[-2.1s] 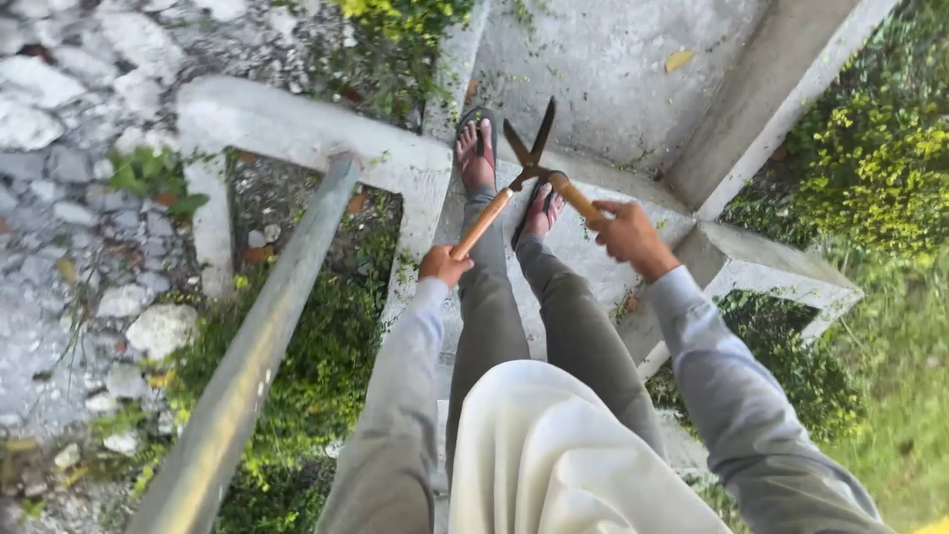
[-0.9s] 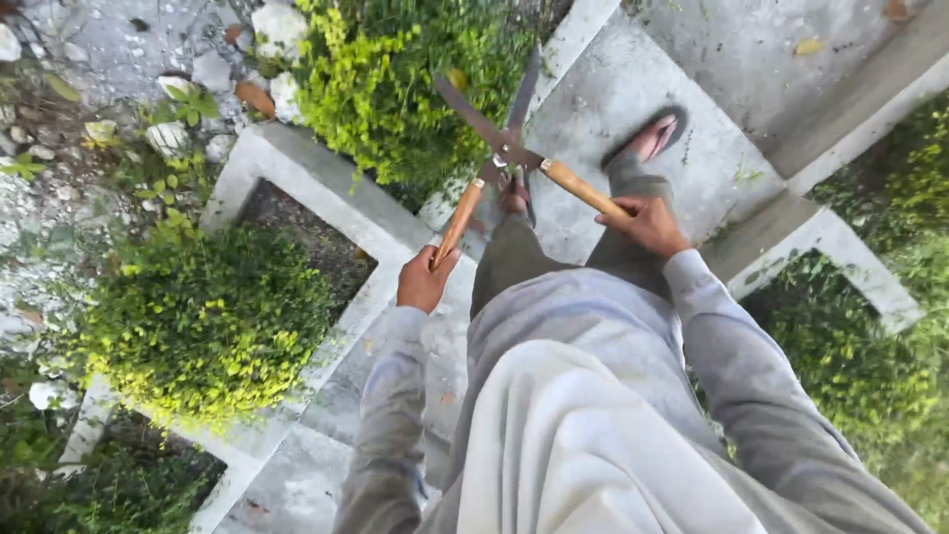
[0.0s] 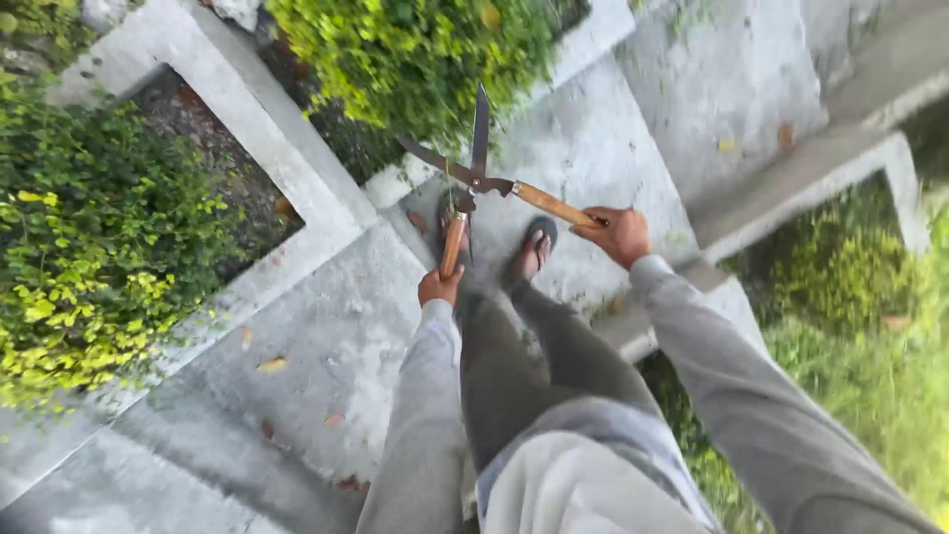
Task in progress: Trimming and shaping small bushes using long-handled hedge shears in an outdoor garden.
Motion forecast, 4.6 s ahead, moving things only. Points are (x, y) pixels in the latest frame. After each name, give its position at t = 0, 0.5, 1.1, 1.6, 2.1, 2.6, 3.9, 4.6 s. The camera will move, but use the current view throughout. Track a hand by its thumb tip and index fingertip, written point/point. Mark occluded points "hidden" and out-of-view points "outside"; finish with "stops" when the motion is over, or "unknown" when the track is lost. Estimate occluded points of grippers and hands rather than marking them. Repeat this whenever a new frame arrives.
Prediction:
wooden-handled hedge shears: (474, 182) (458, 135) (456, 141) (442, 135) (388, 59) (447, 107) (481, 68) outside
left hand: (466, 265)/(452, 277) (479, 235)/(460, 218) (436, 230)/(424, 243) (450, 229)/(452, 241) (414, 168)/(415, 180) (392, 209)/(379, 218) (480, 179)/(466, 197) (423, 107)/(403, 127)
right hand: (572, 230)/(582, 213) (515, 210)/(532, 208) (534, 208)/(553, 214) (494, 224)/(508, 232) (439, 159)/(453, 168) (502, 206)/(517, 215) (489, 179)/(495, 196) (534, 93)/(530, 119)

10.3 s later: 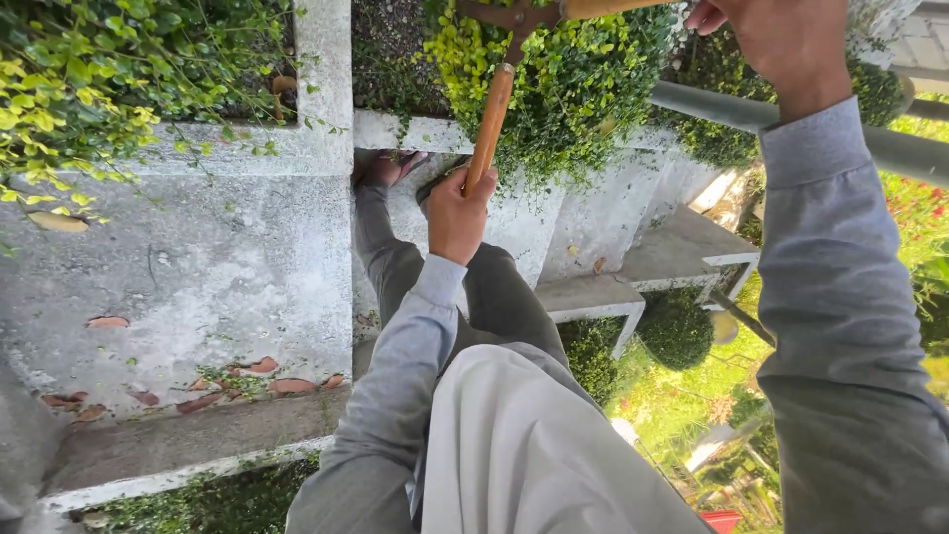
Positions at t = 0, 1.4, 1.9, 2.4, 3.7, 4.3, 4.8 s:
wooden-handled hedge shears: (523, 19) hidden hidden (491, 35) (442, 84) (434, 102) (484, 184)
left hand: (493, 170)/(486, 197) outside outside (477, 215)/(469, 220) (445, 178)/(478, 200) (443, 115)/(475, 141) (460, 300)/(455, 305)

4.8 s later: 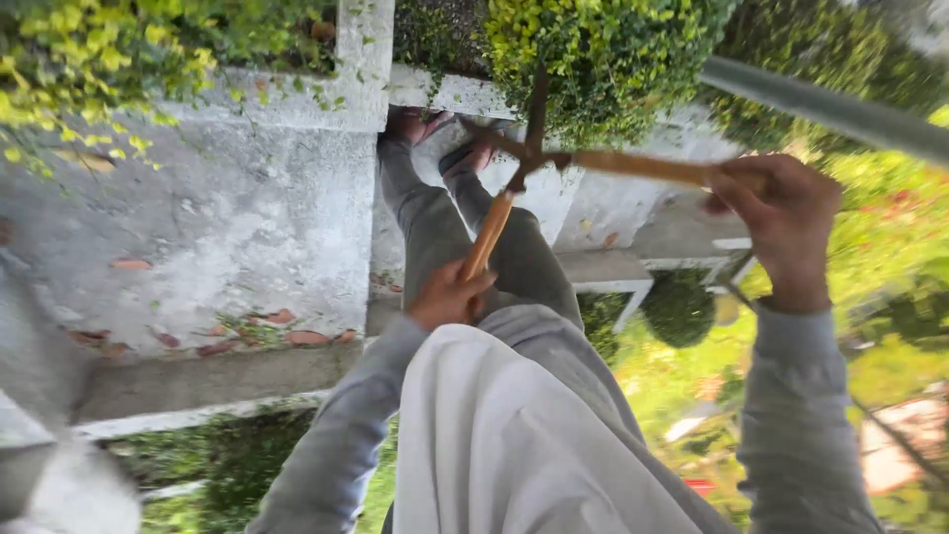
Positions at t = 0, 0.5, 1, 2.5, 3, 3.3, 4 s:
wooden-handled hedge shears: (531, 160) (542, 222) (588, 172) (578, 216) (628, 255) (645, 201) (639, 200)
left hand: (495, 274)/(488, 278) (471, 237)/(460, 207) (546, 139)/(530, 139) (527, 247)/(522, 249) (533, 220)/(523, 217) (569, 165)/(558, 167) (582, 181)/(573, 177)
right hand: (706, 179)/(720, 159) (611, 310)/(600, 294) (628, 253)/(613, 249) (587, 286)/(564, 270) (684, 301)/(679, 298) (709, 216)/(711, 220) (662, 231)/(659, 232)

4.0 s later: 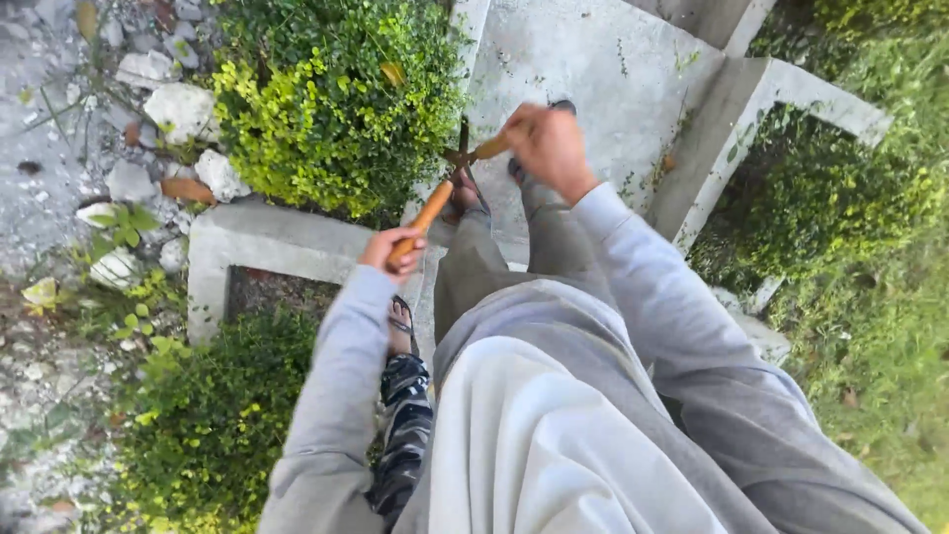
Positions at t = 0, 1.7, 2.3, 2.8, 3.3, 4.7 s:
wooden-handled hedge shears: (461, 159) (497, 96) (433, 125) (418, 171) (485, 124) (452, 148)
left hand: (425, 227)/(423, 230) (463, 231)/(466, 222) (400, 244)/(408, 230) (412, 196)/(420, 199) (451, 242)/(458, 210) (445, 212)/(448, 206)

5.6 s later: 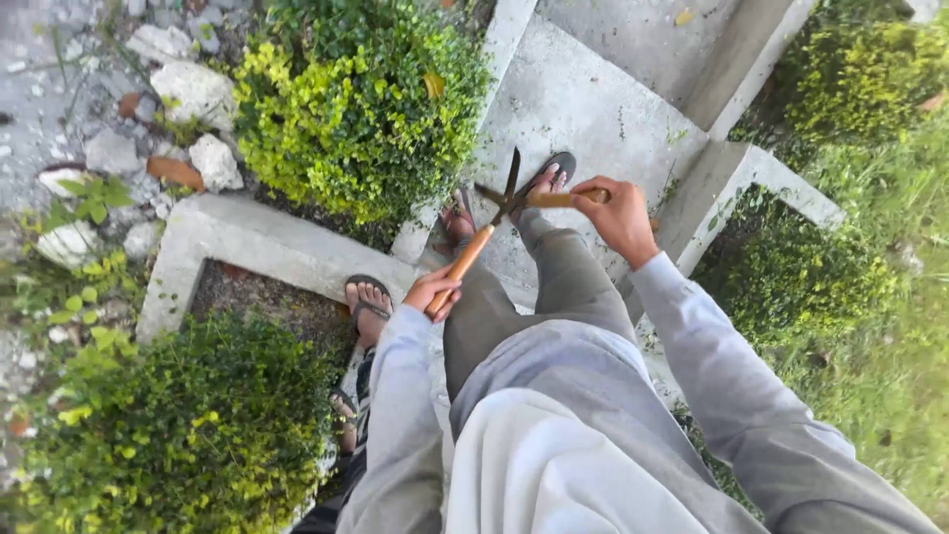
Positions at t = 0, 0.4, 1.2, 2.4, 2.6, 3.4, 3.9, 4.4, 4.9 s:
wooden-handled hedge shears: (507, 205) (473, 211) (483, 218) (450, 200) (428, 185) (450, 159) (448, 155) (440, 156) (418, 140)
left hand: (459, 280)/(462, 261) (400, 298)/(409, 274) (412, 319)/(418, 290) (426, 304)/(414, 265) (436, 302)/(413, 266) (410, 284)/(403, 243) (414, 270)/(405, 231) (469, 280)/(438, 243) (467, 254)/(461, 248)
right hand: (571, 199)/(570, 191) (562, 206)/(561, 198) (586, 215)/(580, 205) (479, 302)/(486, 303) (457, 300)/(467, 300) (523, 256)/(529, 261) (517, 248)/(517, 254) (494, 258)/(500, 261) (559, 148)/(557, 125)

